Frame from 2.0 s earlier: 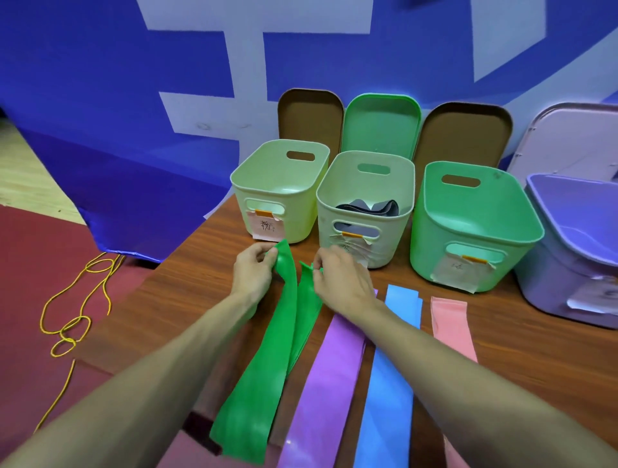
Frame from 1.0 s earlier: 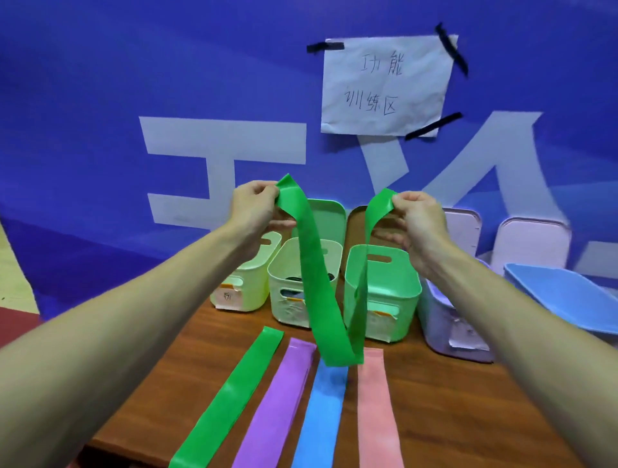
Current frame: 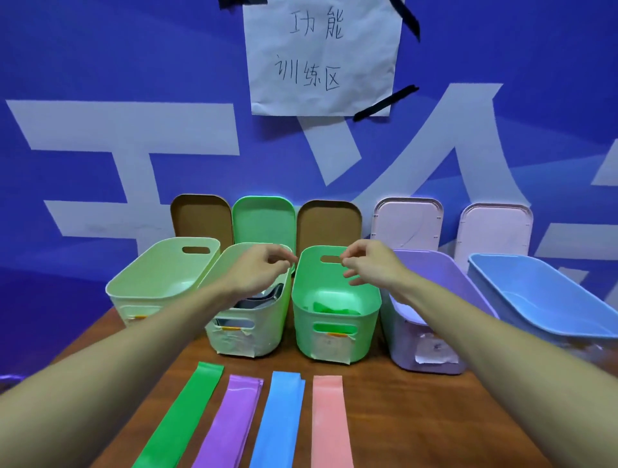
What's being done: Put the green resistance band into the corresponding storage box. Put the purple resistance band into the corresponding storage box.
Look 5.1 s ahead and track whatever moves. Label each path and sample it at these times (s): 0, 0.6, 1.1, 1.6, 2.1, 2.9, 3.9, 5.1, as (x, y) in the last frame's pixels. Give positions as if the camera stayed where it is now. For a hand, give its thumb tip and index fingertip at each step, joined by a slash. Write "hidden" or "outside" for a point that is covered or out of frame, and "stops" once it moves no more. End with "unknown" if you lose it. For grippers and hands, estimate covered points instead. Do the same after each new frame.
green resistance band: (181, 421) (181, 421) outside outside outside (56, 456) (324, 208) hidden
green resistance band: hidden hidden hidden (204, 376) (179, 443) (119, 439) (361, 203) hidden
left hand: (287, 262)/(299, 261) (183, 375)/(192, 370) (205, 364)/(214, 355) (181, 359)/(182, 358) (175, 354)/(184, 347) (68, 286)/(89, 292) (296, 141)/(297, 134) (239, 380)/(243, 369)
right hand: (347, 261)/(342, 262) (225, 363)/(223, 360) (224, 363)/(216, 358) (217, 367)/(218, 365) (202, 379)/(211, 372) (160, 335)/(148, 327) (393, 140)/(389, 126) (274, 376)/(264, 372)

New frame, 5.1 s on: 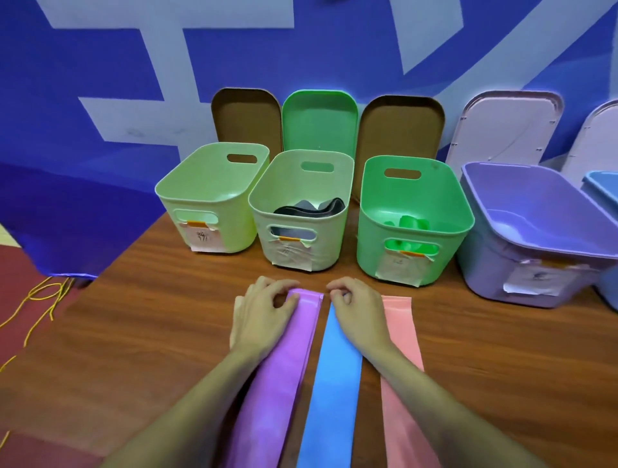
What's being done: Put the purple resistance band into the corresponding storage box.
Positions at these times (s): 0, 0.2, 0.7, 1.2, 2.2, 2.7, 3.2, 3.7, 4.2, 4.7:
purple resistance band: (274, 381) (274, 381) (271, 391) (272, 390) (258, 412) (252, 424) (259, 419) (221, 375) (237, 268) (473, 294)
purple resistance band: hidden hidden hidden hidden (288, 345) (297, 327) (295, 311) (267, 376) (326, 286) (581, 300)
left hand: (299, 293)/(302, 283) (299, 293)/(305, 285) (285, 306)/(293, 303) (281, 296)/(289, 299) (215, 305)/(227, 302) (237, 293)/(247, 295) (247, 301)/(255, 308) (206, 222)/(221, 218) (192, 80)/(221, 77) (477, 134)/(489, 121)
right hand: (336, 293)/(325, 288) (326, 293)/(315, 286) (317, 292)/(310, 291) (319, 296)/(313, 293) (297, 280)/(301, 277) (304, 294)/(310, 290) (302, 320)/(308, 318) (286, 271)/(290, 261) (353, 136)/(363, 118) outside

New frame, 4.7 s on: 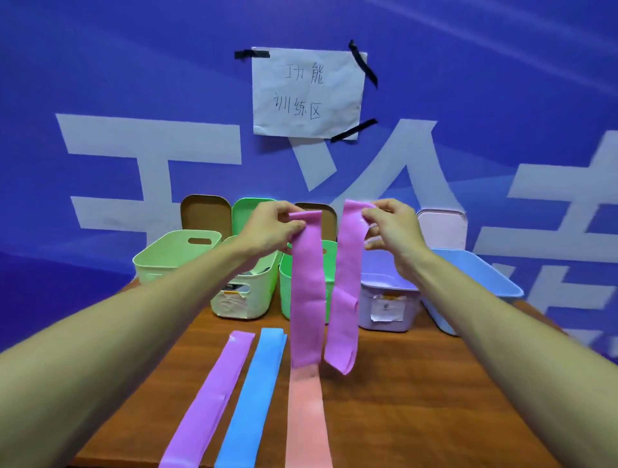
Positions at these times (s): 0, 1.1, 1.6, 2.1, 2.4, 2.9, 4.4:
purple resistance band: (307, 290) (371, 274) hidden hidden hidden hidden hidden
purple resistance band: (347, 288) (393, 279) hidden hidden hidden hidden hidden
purple resistance band: (210, 400) (210, 400) (210, 400) (210, 400) (215, 423) (208, 411) (370, 227)
purple resistance band: hidden hidden hidden hidden hidden (234, 360) (413, 214)
left hand: (301, 224)/(308, 219) (349, 246)/(359, 231) (225, 332)/(234, 331) (234, 334)/(238, 326) (229, 339)/(230, 334) (197, 317)/(206, 306) (357, 180)/(360, 172)
right hand: (365, 213)/(363, 209) (395, 255)/(390, 253) (276, 314)/(269, 318) (259, 327)/(256, 330) (252, 323)/(251, 329) (246, 321)/(247, 319) (447, 165)/(446, 155)

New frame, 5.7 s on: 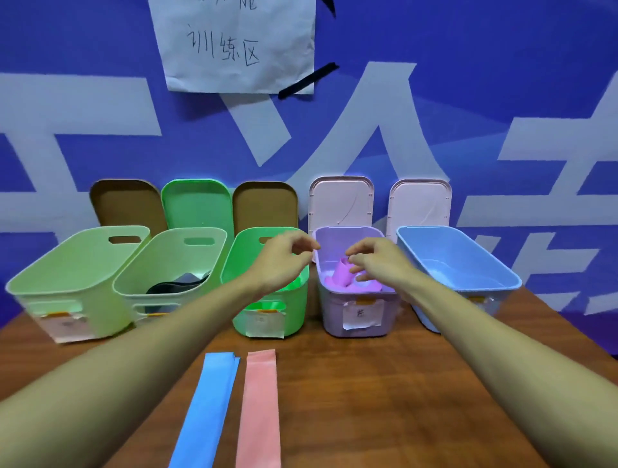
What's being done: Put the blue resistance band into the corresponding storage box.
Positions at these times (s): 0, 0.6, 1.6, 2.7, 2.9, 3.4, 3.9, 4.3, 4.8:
blue resistance band: (207, 411) (207, 411) (157, 454) outside outside outside (350, 323) (508, 225) (488, 228)
blue resistance band: hidden hidden hidden (189, 444) (180, 440) (205, 328) (398, 286) (502, 225) (487, 242)
left hand: (307, 256)/(320, 250) (189, 373)/(198, 365) (192, 370)/(194, 367) (115, 313)/(118, 306) (113, 330)/(121, 326) (84, 218)/(91, 218) (313, 171)/(320, 158) (455, 148)/(458, 138) (462, 184)/(462, 177)
right hand: (355, 259)/(347, 259) (240, 349)/(229, 356) (229, 356)/(224, 349) (217, 330)/(209, 334) (213, 322)/(204, 323) (240, 230)/(235, 229) (430, 189)/(419, 181) (571, 146)/(574, 131) (507, 194)/(513, 182)

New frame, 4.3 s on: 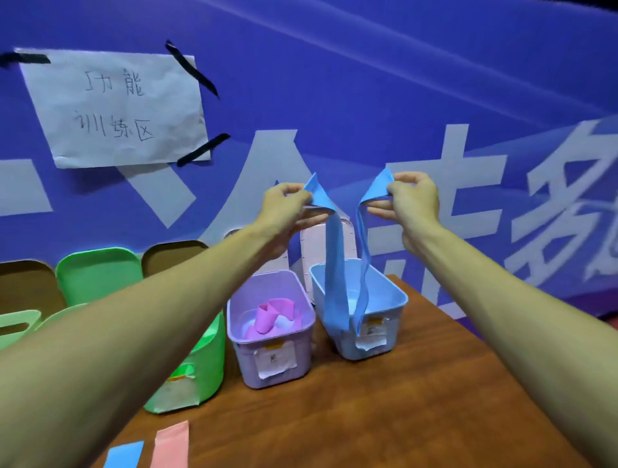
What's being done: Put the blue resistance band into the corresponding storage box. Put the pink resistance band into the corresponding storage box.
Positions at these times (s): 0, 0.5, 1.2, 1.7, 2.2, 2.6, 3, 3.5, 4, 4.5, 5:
blue resistance band: (334, 261) (349, 264) hidden hidden hidden hidden hidden hidden hidden hidden hidden
blue resistance band: (364, 256) (370, 268) hidden hidden hidden hidden hidden hidden hidden hidden hidden
blue resistance band: (124, 456) (124, 456) (124, 456) (124, 456) outside outside (59, 450) (239, 326) (346, 259) (353, 305) (353, 305)
left hand: (310, 200)/(312, 191) (341, 223)/(340, 218) (273, 310)/(284, 306) (95, 459)/(107, 453) (112, 448)/(119, 440) (85, 434)/(81, 421) (102, 443)/(97, 450) (219, 352)/(220, 355) (330, 260)/(328, 258) (323, 281)/(331, 280) (211, 377)/(223, 375)
right hand: (392, 190)/(392, 179) (376, 227)/(378, 217) (304, 307)/(299, 306) (166, 413)/(165, 415) (148, 435)/(147, 429) (108, 419)/(103, 430) (118, 324)/(108, 331) (284, 240)/(278, 239) (382, 240)/(380, 231) (370, 280)/(363, 276) (246, 366)/(240, 370)

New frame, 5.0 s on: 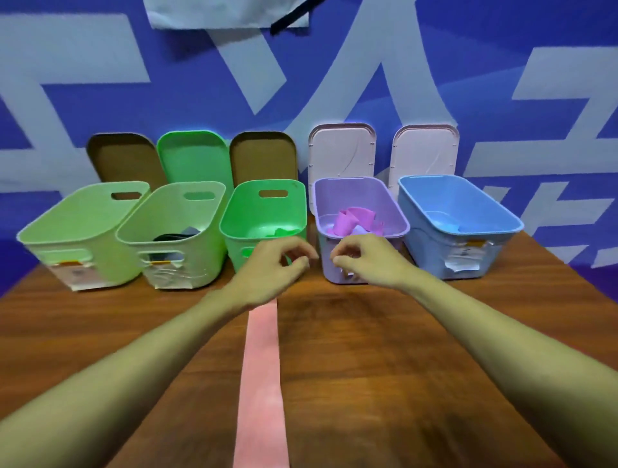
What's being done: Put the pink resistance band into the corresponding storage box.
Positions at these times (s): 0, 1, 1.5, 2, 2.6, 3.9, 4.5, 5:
pink resistance band: (261, 386) (261, 386) (263, 376) (266, 374) (280, 358) (64, 159) (75, 246) (75, 246)
pink resistance band: hidden hidden hidden (257, 327) (254, 356) (61, 181) (70, 247) (70, 247)
left hand: (309, 261)/(321, 261) (243, 294)/(250, 291) (251, 292)/(259, 291) (254, 294)/(257, 298) (243, 247)/(250, 240) outside (50, 178)/(53, 180) (116, 232)/(127, 228)
right hand: (338, 259)/(331, 262) (272, 302)/(268, 298) (283, 301)/(279, 301) (294, 296)/(289, 295) (291, 246)/(285, 246) (82, 52)/(85, 59) (100, 179)/(100, 191) (141, 232)/(134, 237)

